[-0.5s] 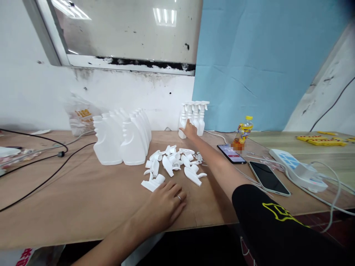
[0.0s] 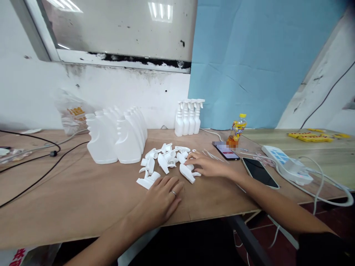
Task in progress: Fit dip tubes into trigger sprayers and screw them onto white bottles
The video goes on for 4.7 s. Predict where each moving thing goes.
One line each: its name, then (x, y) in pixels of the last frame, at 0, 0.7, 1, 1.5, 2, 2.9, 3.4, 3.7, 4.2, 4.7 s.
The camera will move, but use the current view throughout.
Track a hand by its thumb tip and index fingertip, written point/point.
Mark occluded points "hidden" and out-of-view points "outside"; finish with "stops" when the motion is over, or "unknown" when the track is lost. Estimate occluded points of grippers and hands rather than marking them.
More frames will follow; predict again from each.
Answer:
white trigger sprayer head: (189, 173) (189, 195) (190, 195) (189, 192) (191, 193) (188, 192) stops
thin translucent dip tube: hidden hidden hidden hidden hidden hidden hidden (215, 158) (197, 155) (211, 155)
small white ring gasket: hidden (190, 159) (194, 172) (189, 181) (188, 186) hidden hidden hidden hidden hidden
left hand: (180, 199)/(185, 186) (174, 201)/(190, 194) (182, 208)/(189, 196) (178, 194)/(183, 194) (178, 196)/(189, 188) (182, 199)/(188, 192) (179, 197)/(184, 186) (178, 198)/(185, 185) (179, 197)/(184, 181) (180, 198)/(187, 181)
right hand: (195, 169)/(184, 167) (199, 165)/(189, 164) (195, 173)/(194, 176) (195, 185)/(188, 183) (188, 200)/(186, 189) (189, 196)/(185, 192) (223, 170)/(221, 171) (228, 165)/(225, 167) (199, 181)/(200, 187) (188, 179)/(189, 184)

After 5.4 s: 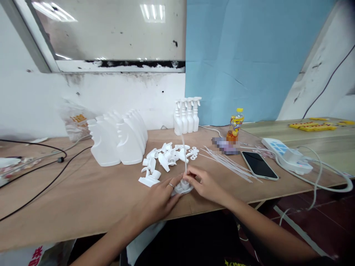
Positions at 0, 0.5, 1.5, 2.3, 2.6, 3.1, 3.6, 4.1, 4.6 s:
white trigger sprayer head: (183, 187) (205, 172) (250, 144) (201, 172) (202, 172) (201, 173) (203, 178) (202, 179) (200, 181)
white plastic bottle: (129, 146) (135, 142) (147, 168) (148, 186) (150, 186) (149, 186) (150, 187) (148, 188) (144, 191)
thin translucent dip tube: (184, 150) (186, 141) (207, 163) hidden hidden hidden hidden hidden hidden
left hand: (180, 192)/(185, 176) (152, 147)/(144, 139) (156, 179)/(159, 174) (173, 191)/(179, 176) (173, 192)/(180, 176) (173, 192)/(180, 176) (174, 196)/(181, 180) (177, 196)/(184, 175) (179, 193)/(184, 176)
right hand: (186, 178)/(187, 180) (207, 174)/(201, 161) (248, 149)/(238, 148) (192, 179)/(194, 169) (192, 179)/(194, 168) (190, 181)/(192, 167) (190, 178)/(195, 181) (189, 183)/(192, 179) (187, 188)/(191, 183)

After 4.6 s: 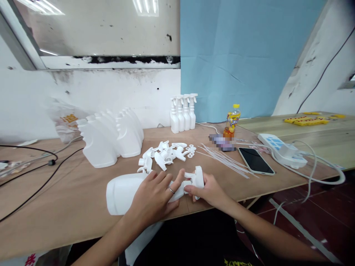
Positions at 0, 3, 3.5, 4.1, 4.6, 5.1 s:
white trigger sprayer head: (196, 180) (166, 103) stops
white plastic bottle: (140, 193) (168, 125) stops
white trigger sprayer head: (180, 154) (180, 154) (179, 154) (186, 162) (179, 183) (179, 183)
right hand: (184, 188)/(188, 183) (193, 154)/(192, 158) (189, 153)/(182, 151) (195, 157)/(193, 160) (189, 161)/(183, 162) (188, 154)/(187, 156)

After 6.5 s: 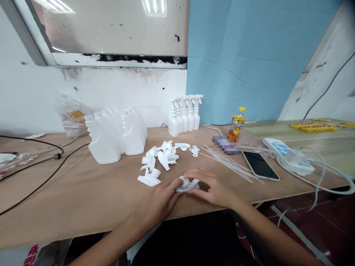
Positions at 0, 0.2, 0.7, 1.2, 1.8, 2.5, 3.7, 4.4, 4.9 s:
white trigger sprayer head: (187, 185) (188, 184) (187, 185) (186, 184) (186, 185) (184, 186) (223, 151) (249, 146) (222, 156)
white plastic bottle: (103, 143) (103, 143) (103, 143) (103, 143) (103, 143) (103, 143) hidden (119, 153) (145, 174)
thin translucent dip tube: hidden hidden (217, 154) (195, 151) (211, 140) (199, 141) (177, 145) (193, 147) (196, 163)
left hand: (181, 191)/(183, 188) (181, 191)/(183, 182) (181, 191)/(184, 181) (181, 191)/(183, 177) (181, 191)/(185, 173) (181, 191)/(186, 180) unknown
right hand: (190, 187)/(185, 176) (211, 161)/(207, 156) (229, 157)/(228, 160) (201, 173)/(203, 175) (182, 174)/(184, 177) (181, 179)/(186, 182) (221, 151)/(226, 144) (245, 145)/(251, 137) (221, 156)/(224, 148)

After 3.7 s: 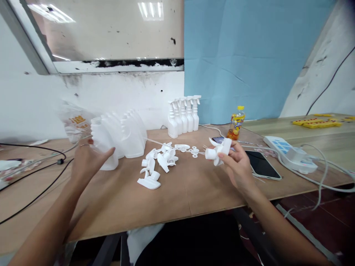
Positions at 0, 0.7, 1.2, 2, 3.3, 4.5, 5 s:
white trigger sprayer head: (221, 151) (245, 146) (219, 157) (202, 169) (202, 173) (226, 124) (161, 99)
white plastic bottle: hidden (118, 157) (144, 177) (156, 185) (153, 186) (176, 146) (160, 124)
thin translucent dip tube: (175, 147) (191, 149) (194, 164) hidden hidden hidden hidden
right hand: (219, 152)/(224, 144) (243, 146)/(248, 137) (219, 157)/(222, 149) (195, 176)/(199, 163) (192, 182)/(194, 175) (215, 134)/(216, 129) (201, 120)/(205, 115)

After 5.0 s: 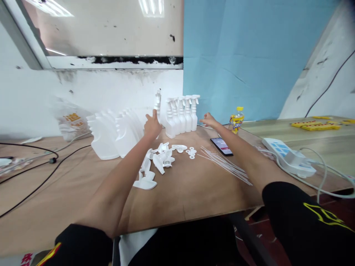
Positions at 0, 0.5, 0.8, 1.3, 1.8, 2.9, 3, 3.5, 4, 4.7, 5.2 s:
white trigger sprayer head: (158, 98) (161, 107) (161, 106) (161, 105) (160, 104) stops
white plastic bottle: (157, 123) (163, 127) (163, 125) (162, 123) (161, 123) stops
white trigger sprayer head: (145, 182) hidden hidden hidden hidden (148, 183) (152, 180) (172, 186) (169, 184) stops
small white ring gasket: hidden hidden hidden hidden hidden hidden hidden (192, 152) (192, 151) (177, 160) (173, 177)
left hand: (161, 124)/(157, 112) (177, 127)/(166, 120) (178, 130)/(166, 119) (177, 128)/(164, 117) (175, 127)/(163, 116) (152, 184)/(156, 177) (156, 183)/(158, 176) (170, 194)/(175, 184) (169, 191)/(171, 176) (170, 188)/(171, 171) (169, 189)/(169, 175)
right hand: (199, 121)/(203, 115) (188, 128)/(194, 121) (188, 128)/(196, 120) (185, 129)/(195, 119) (186, 128)/(196, 116) (191, 155)/(189, 155) (191, 154)/(189, 155) (193, 154)/(188, 153) (193, 152)/(188, 150) (182, 160)/(174, 162) (178, 188)/(171, 180)

